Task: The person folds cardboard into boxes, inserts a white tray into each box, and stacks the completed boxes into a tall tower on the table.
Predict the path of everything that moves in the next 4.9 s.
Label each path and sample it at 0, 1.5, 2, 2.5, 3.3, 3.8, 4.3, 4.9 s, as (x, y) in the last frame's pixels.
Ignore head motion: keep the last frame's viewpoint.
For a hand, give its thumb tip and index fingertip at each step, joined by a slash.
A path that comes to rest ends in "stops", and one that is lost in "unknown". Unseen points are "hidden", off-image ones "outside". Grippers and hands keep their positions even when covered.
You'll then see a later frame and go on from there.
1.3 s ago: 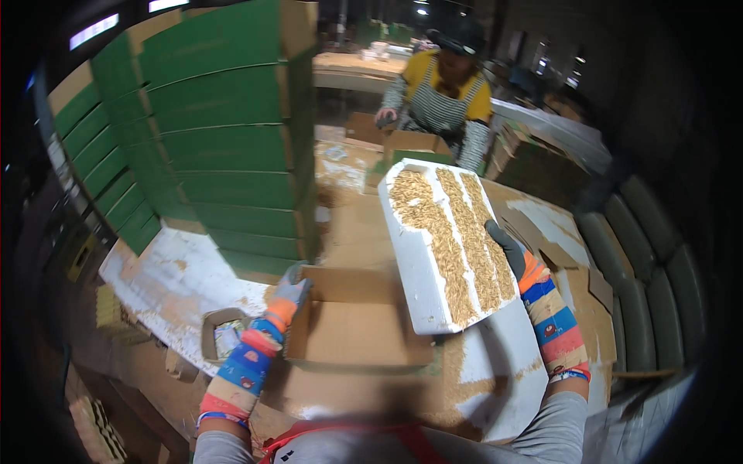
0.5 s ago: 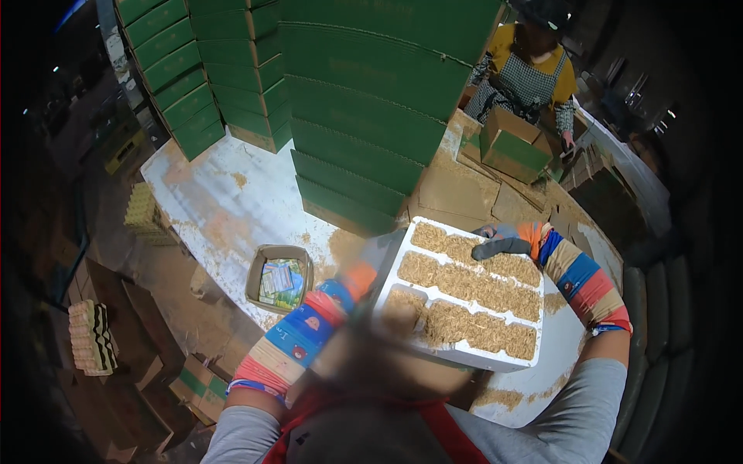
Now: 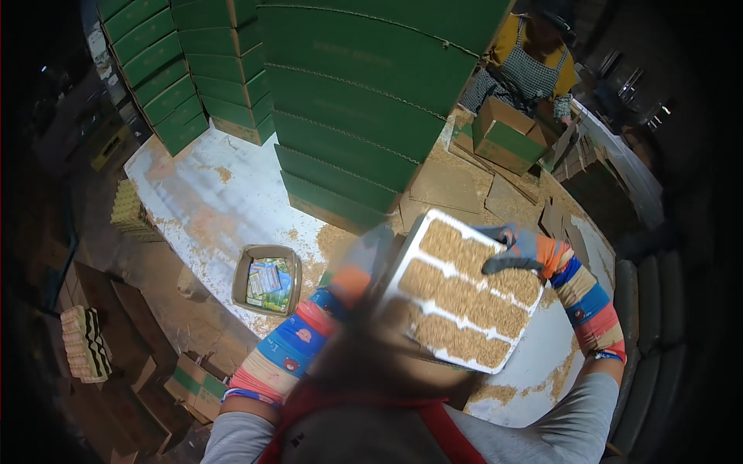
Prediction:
green cardboard box: (401, 342) (429, 316) stops
white foam tray with husks: (462, 290) (427, 318) (427, 318) (427, 318) (427, 318) (427, 318) (427, 318) hidden
small colorful leaflet: hidden hidden hidden (273, 267) (457, 242) (486, 321) (486, 321) hidden
brown cardboard sheet: (443, 186) (443, 186) (443, 186) (443, 186) (432, 215) (502, 222) (477, 254) (424, 312)
left hand: (393, 250)/(394, 233) (254, 277)/(250, 269) (265, 268)/(257, 255) (262, 277)/(258, 270) (407, 245)/(412, 238) (448, 304)/(438, 257) (308, 237)/(303, 214) (364, 271)/(380, 263)
right hand: (486, 271)/(467, 235) (502, 368)/(530, 353) (502, 328)/(511, 312) (396, 332)/(386, 316) (456, 243)/(460, 212) (516, 254)/(519, 248) (550, 295)/(553, 280) (507, 323)/(508, 302)

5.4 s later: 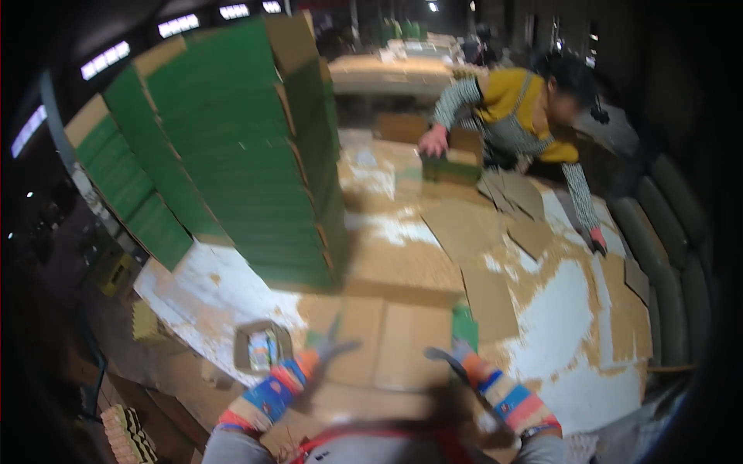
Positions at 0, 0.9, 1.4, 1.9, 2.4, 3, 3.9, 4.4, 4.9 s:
green cardboard box: (389, 342) (236, 14) (262, 11) stops
white foam tray with husks: (625, 334) (625, 334) (625, 334) (625, 334) (625, 334) (543, 336) (530, 319) stops
white foam tray with husks: hidden hidden (653, 332) (658, 331) (648, 323) (591, 302) (565, 283) stops
brown cardboard sheet: (636, 280) (636, 280) (636, 280) (636, 280) (636, 280) (557, 252) (470, 222) (436, 226) (436, 226)
left hand: (361, 345)/(349, 315) (196, 100)/(200, 89) (329, 265)/(323, 223) (458, 373)/(460, 345) (459, 364)/(464, 340) (453, 376)/(454, 347) (390, 428)/(389, 385) (386, 430)/(388, 394) (377, 425)/(387, 389)
right hand: (434, 352)/(440, 331) (344, 12)/(351, 9) (484, 306)/(493, 295) (629, 334)/(640, 336) (626, 310)/(635, 311) (552, 293)/(564, 286) (498, 266)/(506, 249) (511, 250)/(525, 241) (418, 306)/(408, 281)

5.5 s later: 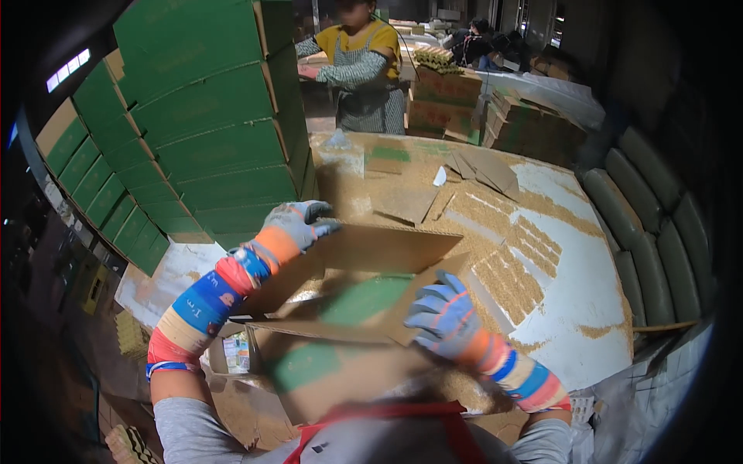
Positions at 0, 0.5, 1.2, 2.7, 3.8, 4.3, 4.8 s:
green cardboard box: (342, 290) (352, 315) (348, 343) (359, 329) (369, 334) stops
white foam tray with husks: (505, 285) (505, 285) (505, 285) (478, 298) (353, 345) (380, 330) (380, 330)
left hand: (337, 234)/(333, 217) (280, 292)/(280, 256) (317, 361)/(262, 305) (295, 324)/(289, 301) (324, 297)/(324, 285) (230, 352)/(224, 346) (320, 332)/(322, 307)
right hand: (418, 335)/(416, 317) (416, 372)/(407, 344) (385, 343)/(363, 313) (496, 292)/(506, 278) (383, 311)/(374, 293) (412, 266)/(412, 251) (458, 232)/(461, 225)

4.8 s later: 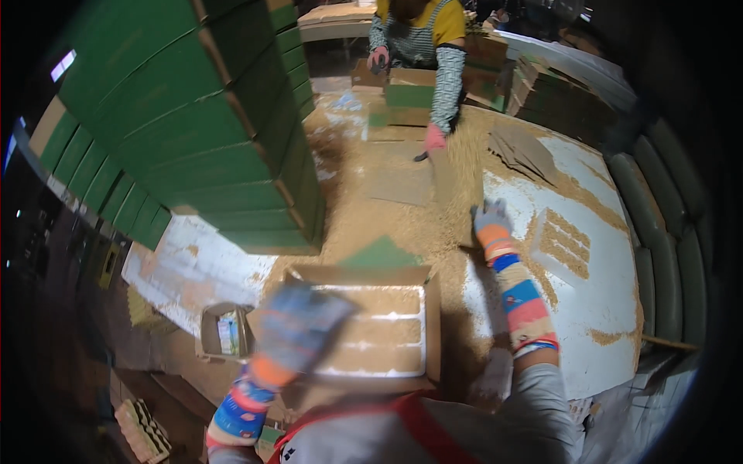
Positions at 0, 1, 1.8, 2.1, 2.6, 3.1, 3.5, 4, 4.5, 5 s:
green cardboard box: (358, 331) (384, 278) hidden hidden hidden hidden hidden hidden hidden hidden
green cardboard box: (377, 255) (377, 255) (377, 255) (321, 310) (329, 344) (320, 334) (312, 337) (316, 361) (354, 301) (339, 290)
left hand: (299, 328)/(300, 301) (331, 290)/(325, 249) (90, 67)/(85, 58) (310, 364)/(308, 324) (277, 398)/(289, 361) (241, 317)/(242, 281) (264, 330)/(285, 307) (302, 345)/(242, 294) (300, 350)/(288, 334) (262, 297)/(253, 259)
right hand: (466, 210)/(470, 202) (449, 288)/(439, 274) outside (355, 312)/(353, 277) (371, 347)/(363, 334) (351, 347)/(347, 324) (386, 329)/(371, 313) (373, 340)/(362, 302) (407, 349)/(422, 302) (524, 260)/(546, 249)

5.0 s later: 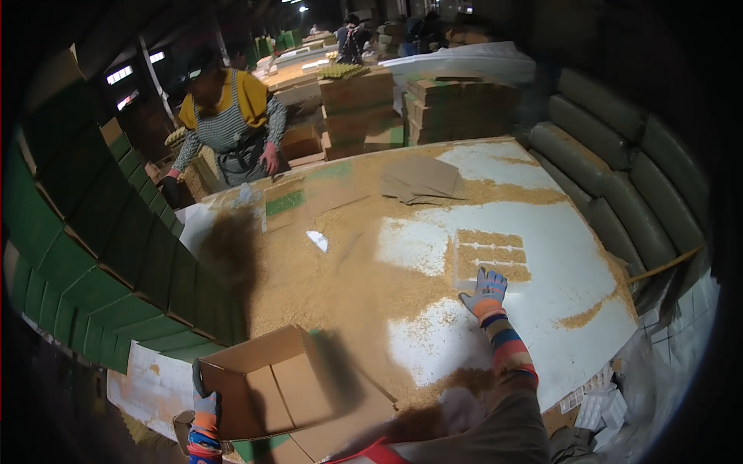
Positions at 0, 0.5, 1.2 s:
white foam tray with husks: (491, 258) (421, 363) (239, 387)
green cardboard box: (265, 384) (274, 391) (278, 432)
left hand: (214, 399)/(197, 368) (222, 401)/(203, 369) (218, 375)/(213, 364)
right hand: (455, 293)/(477, 271) (426, 340)/(435, 316) (222, 355)/(215, 327)

